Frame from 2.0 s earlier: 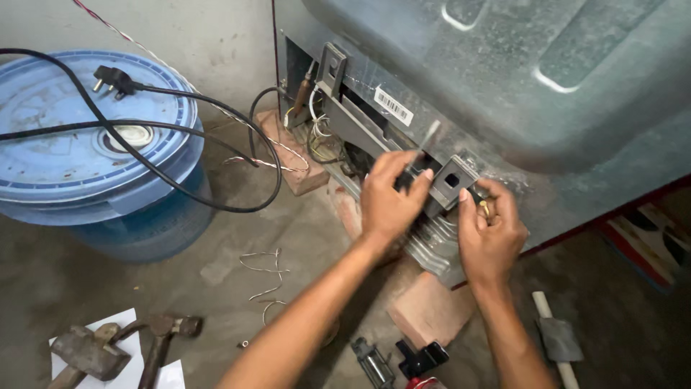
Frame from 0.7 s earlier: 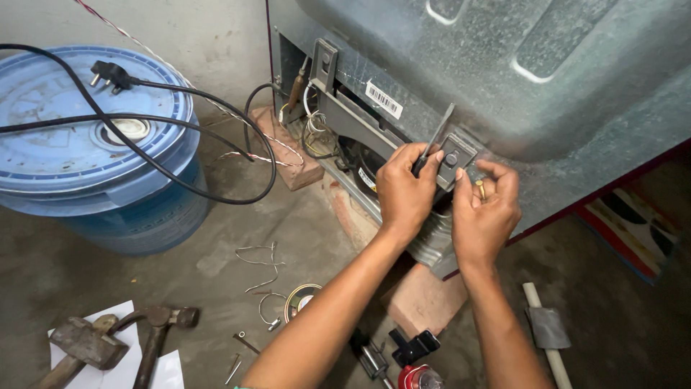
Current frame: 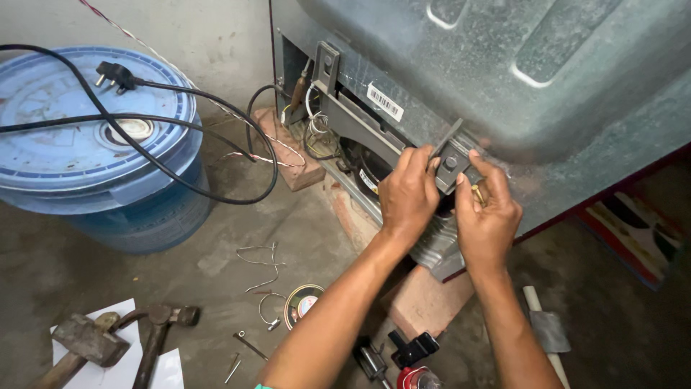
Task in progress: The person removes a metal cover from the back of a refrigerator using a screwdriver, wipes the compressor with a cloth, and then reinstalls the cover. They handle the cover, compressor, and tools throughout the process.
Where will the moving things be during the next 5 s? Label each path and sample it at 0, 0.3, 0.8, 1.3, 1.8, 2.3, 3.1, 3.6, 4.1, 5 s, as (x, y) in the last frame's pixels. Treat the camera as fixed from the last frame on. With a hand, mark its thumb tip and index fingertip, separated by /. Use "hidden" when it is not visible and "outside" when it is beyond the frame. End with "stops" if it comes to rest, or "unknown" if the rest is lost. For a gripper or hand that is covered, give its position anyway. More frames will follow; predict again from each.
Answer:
black-handled screwdriver: (435, 152) (437, 156) (430, 167) (423, 174) (426, 168) (438, 165) (440, 160) (422, 184) (421, 191) (402, 185)
small brass piece: (477, 194) (473, 194) (474, 196) (469, 200) (465, 202) (466, 200) (462, 202) (473, 204) hidden hidden
left hand: (436, 160)/(431, 150) (434, 164)/(432, 149) (430, 173)/(433, 157) (413, 190)/(424, 169) (421, 192)/(443, 151) (429, 190)/(441, 150) (429, 192)/(438, 153) (416, 194)/(424, 173) (415, 198)/(424, 181) (401, 189)/(400, 181)
right hand: (462, 179)/(472, 155) (460, 179)/(469, 160) (460, 179)/(473, 158) (453, 191)/(477, 156) (449, 196)/(481, 158) (452, 193)/(482, 156) (449, 199)/(483, 156) (456, 198)/(480, 167) (472, 195)/(460, 188) (463, 201)/(462, 187)

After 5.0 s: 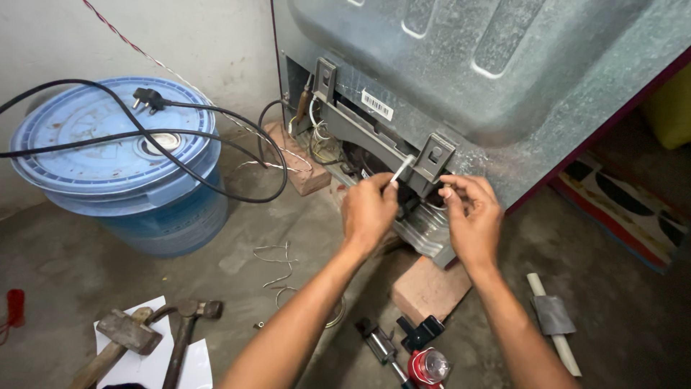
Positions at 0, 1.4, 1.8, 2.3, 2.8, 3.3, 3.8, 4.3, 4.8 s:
black-handled screwdriver: (393, 179) (309, 78) (313, 65) (312, 78) (311, 65) (315, 74) (334, 135) (362, 149) (365, 151)
left hand: (392, 183)/(392, 177) (313, 101)/(306, 75) (321, 83)/(318, 65) (329, 81)/(313, 65) (326, 84)/(309, 60) (329, 85)/(311, 66) (341, 141)/(335, 136) (351, 168)/(363, 147) (359, 157)/(359, 153)
right hand: (446, 189)/(444, 177) (441, 170)/(436, 162) (439, 170)/(436, 159) (442, 173)/(438, 165) (441, 172)/(440, 165) (443, 169)/(440, 160) (446, 175)/(441, 165) (446, 177)/(443, 168) (461, 177)/(450, 167)

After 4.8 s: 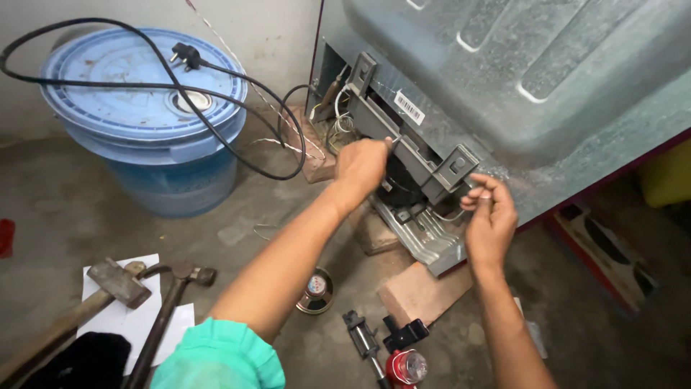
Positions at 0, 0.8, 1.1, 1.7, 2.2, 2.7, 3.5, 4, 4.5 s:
grey drip tray cover: (393, 142) (392, 134) (392, 139) (399, 134) (403, 135) stops
black-handled screwdriver: (390, 146) (424, 158) (430, 167) (435, 161) (443, 159) (449, 162) (456, 161) (452, 169) (449, 175)
left hand: (383, 151)/(383, 147) (437, 163)/(435, 153) (443, 169)/(440, 165) (447, 161)/(445, 157) (447, 162)/(445, 162) (450, 166)/(445, 163) (442, 172)/(446, 165) (472, 169)/(469, 170) (450, 176)/(454, 180)
right hand: (483, 185)/(474, 174) (468, 189)/(469, 183) (460, 183)/(469, 185) (462, 187)/(484, 155) (470, 188)/(489, 160) (478, 188)/(491, 165) (477, 187)/(490, 164) (476, 189)/(486, 164) (474, 184)/(487, 159)

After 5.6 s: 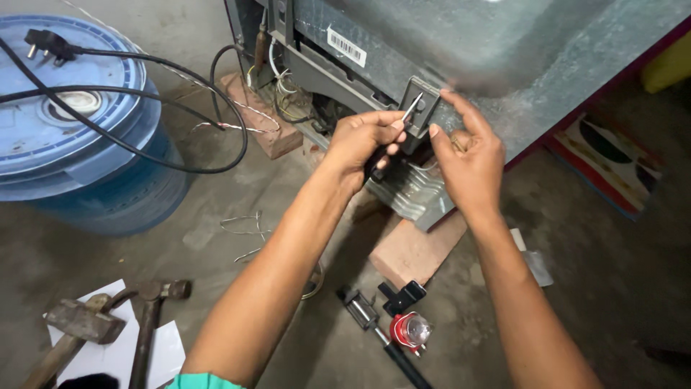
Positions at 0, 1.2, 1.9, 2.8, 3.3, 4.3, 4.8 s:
grey drip tray cover: (339, 83) (341, 87) (344, 85) (337, 92) (333, 91) (325, 83) (323, 83)
black-handled screwdriver: (396, 128) (402, 118) (406, 102) (441, 82) (333, 107) (267, 57) (263, 39)
small brass piece: (459, 144) hidden hidden hidden hidden (437, 122) (430, 121)
left hand: (395, 130)/(406, 120) (405, 118)/(409, 116) (402, 111)/(397, 110) (446, 85)/(424, 111) (341, 110)/(340, 91) (273, 62)/(269, 47) (260, 49)/(259, 39)
right hand: (433, 132)/(444, 94) (431, 130)/(444, 89) (430, 131)/(447, 89) (423, 140)/(435, 104) (416, 130)/(427, 108) (416, 106)/(426, 87) (403, 106)/(414, 85)

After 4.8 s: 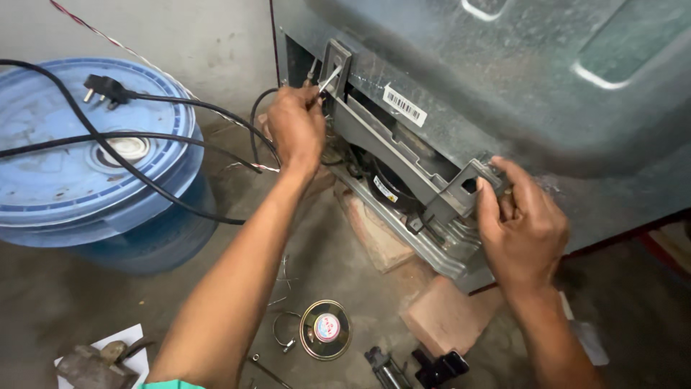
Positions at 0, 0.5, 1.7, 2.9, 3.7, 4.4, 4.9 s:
black-handled screwdriver: (320, 90) (319, 72) (326, 72) (333, 72) (327, 77) (330, 88) (314, 78)
small brass piece: (512, 203) (502, 199) (501, 206) (512, 201) (505, 205) (527, 193) (527, 195)
left hand: (316, 99)/(315, 89) (306, 90)/(315, 79) (320, 83)/(321, 85) (324, 75)/(328, 75) (318, 94)/(326, 72) (329, 89)/(333, 97) (312, 83)/(307, 85)
right hand: (482, 184)/(498, 163) (476, 184)/(492, 163) (477, 184)/(492, 166) (492, 180)/(497, 165) (479, 185)/(509, 179) (506, 174)/(512, 159) (501, 174)/(505, 162)

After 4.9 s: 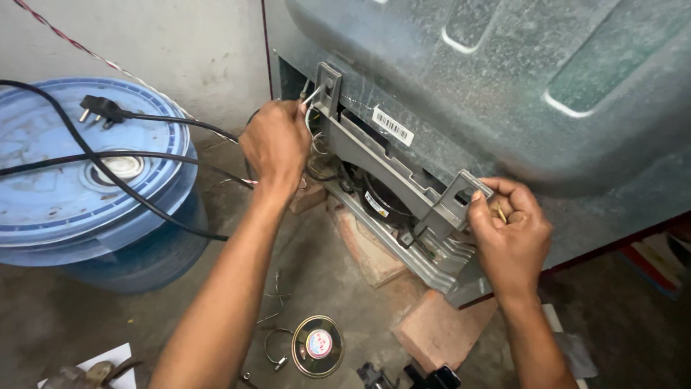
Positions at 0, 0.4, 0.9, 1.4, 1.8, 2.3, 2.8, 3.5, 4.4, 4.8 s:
grey drip tray cover: (379, 165) (379, 164) (380, 163) (376, 163) (374, 160) (378, 159) (373, 165) (372, 164) (376, 171) (378, 190)
black-handled screwdriver: (303, 104) (310, 83) (307, 91) (313, 82) (315, 106) (309, 97) (318, 109) (302, 90) (288, 114) (287, 141)
small brass piece: (501, 214) (499, 212) (500, 212) (493, 212) (495, 212) (497, 207) (482, 221) (480, 232) (488, 235) (467, 275)
left hand: (302, 109)/(297, 111) (298, 93)/(300, 93) (302, 96)/(302, 96) (300, 90)/(303, 92) (319, 102)/(320, 108) (310, 99)/(307, 104) (322, 102)/(324, 111) (332, 93)/(314, 74) (320, 116)/(296, 94) (310, 150)/(284, 126)
right hand: (477, 195)/(481, 184) (475, 194)/(479, 184) (476, 194)/(479, 184) (466, 197)/(472, 185) (471, 192)/(472, 182) (476, 187)/(476, 176) (462, 197)/(463, 188) (457, 211)/(465, 192) (466, 212)/(469, 191) (444, 256)/(451, 233)

